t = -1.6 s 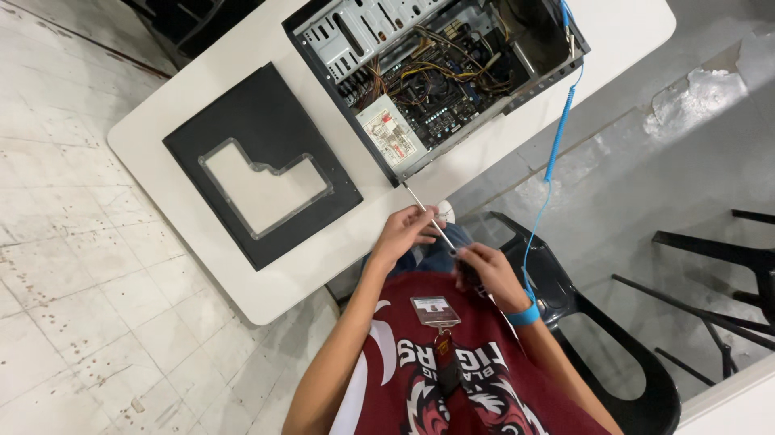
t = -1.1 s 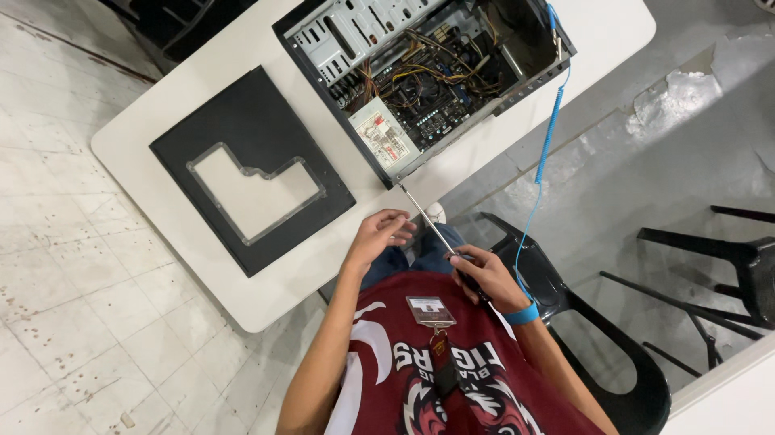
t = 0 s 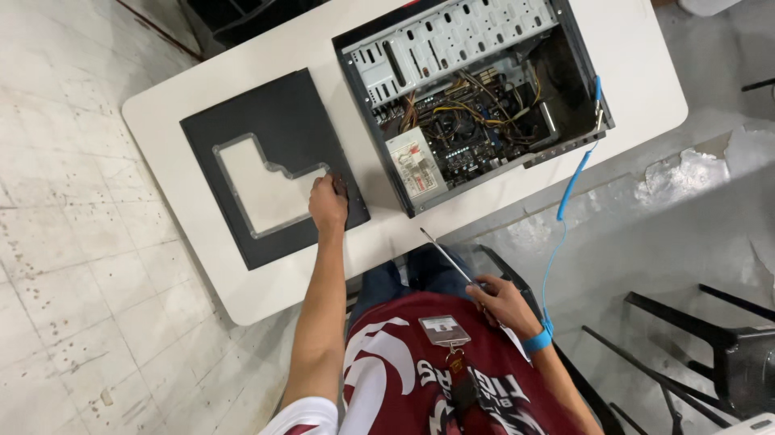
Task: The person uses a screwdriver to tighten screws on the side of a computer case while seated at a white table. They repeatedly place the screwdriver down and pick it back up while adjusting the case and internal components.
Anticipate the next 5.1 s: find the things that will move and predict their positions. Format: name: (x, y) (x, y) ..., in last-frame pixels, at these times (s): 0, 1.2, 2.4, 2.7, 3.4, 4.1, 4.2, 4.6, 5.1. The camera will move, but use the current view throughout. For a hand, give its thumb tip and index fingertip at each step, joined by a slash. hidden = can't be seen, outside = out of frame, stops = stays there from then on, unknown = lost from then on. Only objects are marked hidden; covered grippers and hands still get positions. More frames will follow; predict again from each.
long screwdriver with black handle: (460, 271) (422, 231) (446, 217) (446, 217) (442, 216) (454, 250) (468, 268) (481, 258) (481, 257)
left hand: (336, 183)/(336, 183) (345, 224)/(346, 221) (441, 170)/(416, 124) (440, 170)/(415, 125) (447, 180)/(417, 124) (441, 174)/(418, 125) stops
right hand: (468, 289)/(470, 285) (443, 234)/(446, 224) (469, 207)/(469, 206) (461, 198)/(463, 186) (447, 203)/(443, 206) (470, 268)/(477, 261) (481, 285)/(487, 283) (492, 280)/(493, 280) (491, 279)/(491, 280)

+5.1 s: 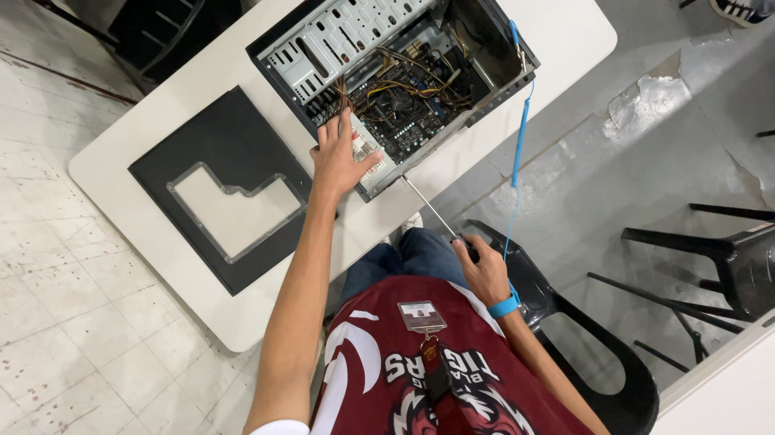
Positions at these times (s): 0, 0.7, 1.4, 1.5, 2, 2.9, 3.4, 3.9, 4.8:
long screwdriver with black handle: (443, 224) (421, 241) (434, 233) (436, 230) (437, 228) (438, 225) (436, 228) stops
left hand: (381, 154)/(348, 110) (381, 154)/(347, 111) (419, 195)/(418, 195) (415, 189)/(420, 193) stops
right hand: (458, 242)/(460, 244) (432, 253)/(427, 271) (450, 251)/(445, 256) (453, 249)/(449, 254) (455, 250)/(450, 254) (458, 247)/(450, 254) (455, 249)/(450, 254) (456, 249)/(449, 253) (456, 252)/(446, 260)

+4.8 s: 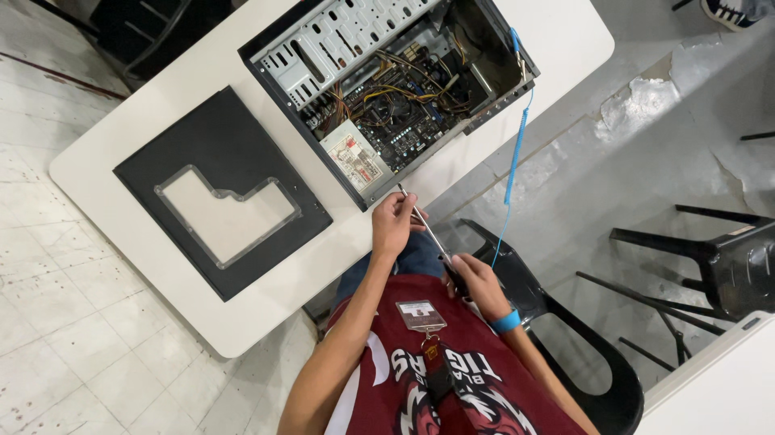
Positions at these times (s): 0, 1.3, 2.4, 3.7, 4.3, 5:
long screwdriver with black handle: (435, 240) (435, 233) (436, 234) (440, 231) (446, 233) (453, 226)
left hand: (412, 196)/(417, 199) (428, 213)/(434, 208) (427, 206)/(435, 207) (417, 199)/(421, 195) (417, 199)/(419, 189) (399, 188)/(403, 186)
right hand: (454, 260)/(443, 267) (446, 259)/(448, 259) (445, 265)/(449, 256) (450, 259)/(460, 250) (454, 245)/(449, 249) (467, 248)/(465, 230)

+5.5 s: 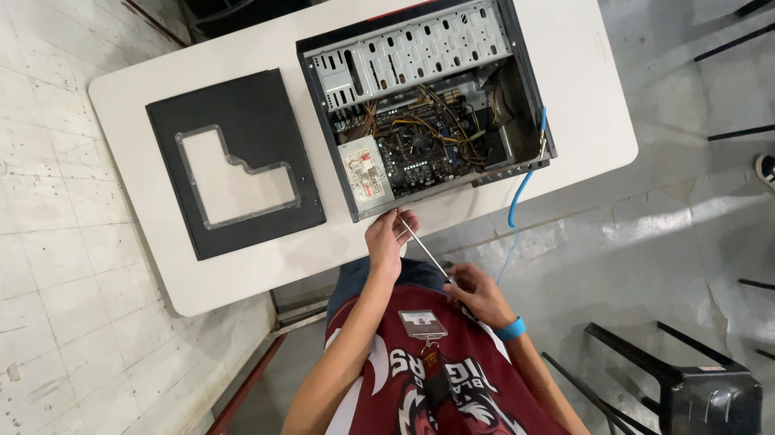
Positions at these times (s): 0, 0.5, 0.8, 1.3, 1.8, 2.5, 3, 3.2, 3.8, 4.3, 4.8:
long screwdriver with black handle: (435, 262) (445, 265) (450, 269) (466, 247) (471, 236) (468, 234) (462, 242) (461, 244) (462, 254) (460, 239) (490, 249)
left hand: (395, 210)/(402, 211) (398, 209)/(404, 211) (401, 213)/(408, 212) (394, 213)/(403, 211) (381, 240)/(384, 242) (309, 211)/(304, 217) (316, 209)/(316, 209) (314, 208)/(313, 211) (301, 182)/(299, 181) (299, 200)/(298, 196) (295, 218)/(296, 209)
right hand: (443, 287)/(446, 272) (455, 295)/(459, 282) (457, 296)/(462, 283) (474, 267)/(479, 256) (483, 250)/(484, 238) (478, 250)/(478, 239) (465, 256)/(467, 246) (465, 258)/(467, 250) (468, 270)/(471, 261) (471, 256)/(471, 246) (501, 265)/(500, 257)

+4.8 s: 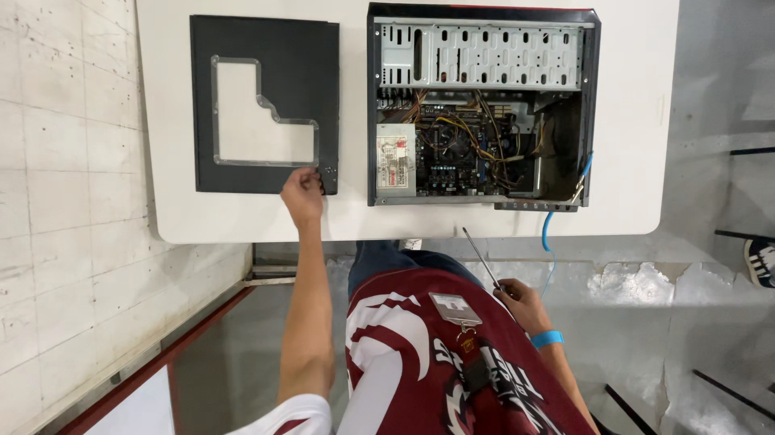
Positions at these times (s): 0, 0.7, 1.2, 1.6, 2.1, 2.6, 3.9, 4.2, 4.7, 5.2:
long screwdriver with black handle: (489, 271) (475, 252) (470, 254) (467, 255) (463, 257) (464, 262) (462, 259) (461, 259) (469, 258) (480, 258)
left hand: (310, 178)/(314, 170) (324, 173)/(330, 170) (330, 178)/(330, 176) (337, 184)/(335, 184) (338, 186)/(333, 187) (332, 180)/(330, 180) (335, 173)/(332, 171) (333, 171)/(329, 165) (331, 170)/(328, 170) (319, 175)/(315, 177)
right hand: (494, 290)/(496, 282) (479, 272)/(482, 264) (468, 267)/(473, 260) (467, 268)/(472, 259) (464, 272)/(470, 265) (464, 278)/(470, 270) (461, 274)/(466, 267) (459, 272)/(465, 266) (469, 269)/(472, 265) (479, 269)/(483, 262)

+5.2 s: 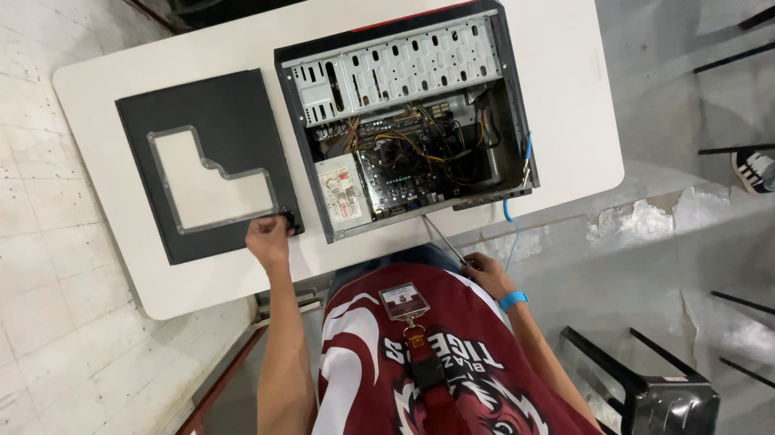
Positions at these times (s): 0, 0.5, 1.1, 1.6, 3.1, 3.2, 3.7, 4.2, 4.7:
long screwdriver with black handle: (458, 254) (457, 250) (456, 256) (448, 260) (437, 260) (438, 260) (438, 259) (443, 258) (449, 257)
left hand: (280, 217)/(277, 220) (282, 215)/(282, 216) (280, 208)/(282, 209) (279, 208)/(280, 207) (279, 215)/(281, 204) (284, 214)/(287, 206) (278, 209)/(278, 209) (320, 247)/(317, 243) (337, 246)/(333, 240)
right hand: (458, 265)/(462, 257) (461, 265)/(463, 255) (456, 271)/(458, 262) (448, 273)/(452, 268) (437, 272)/(442, 269) (436, 272)/(442, 268) (438, 273)/(444, 270) (445, 274)/(451, 266) (455, 271)/(456, 264)

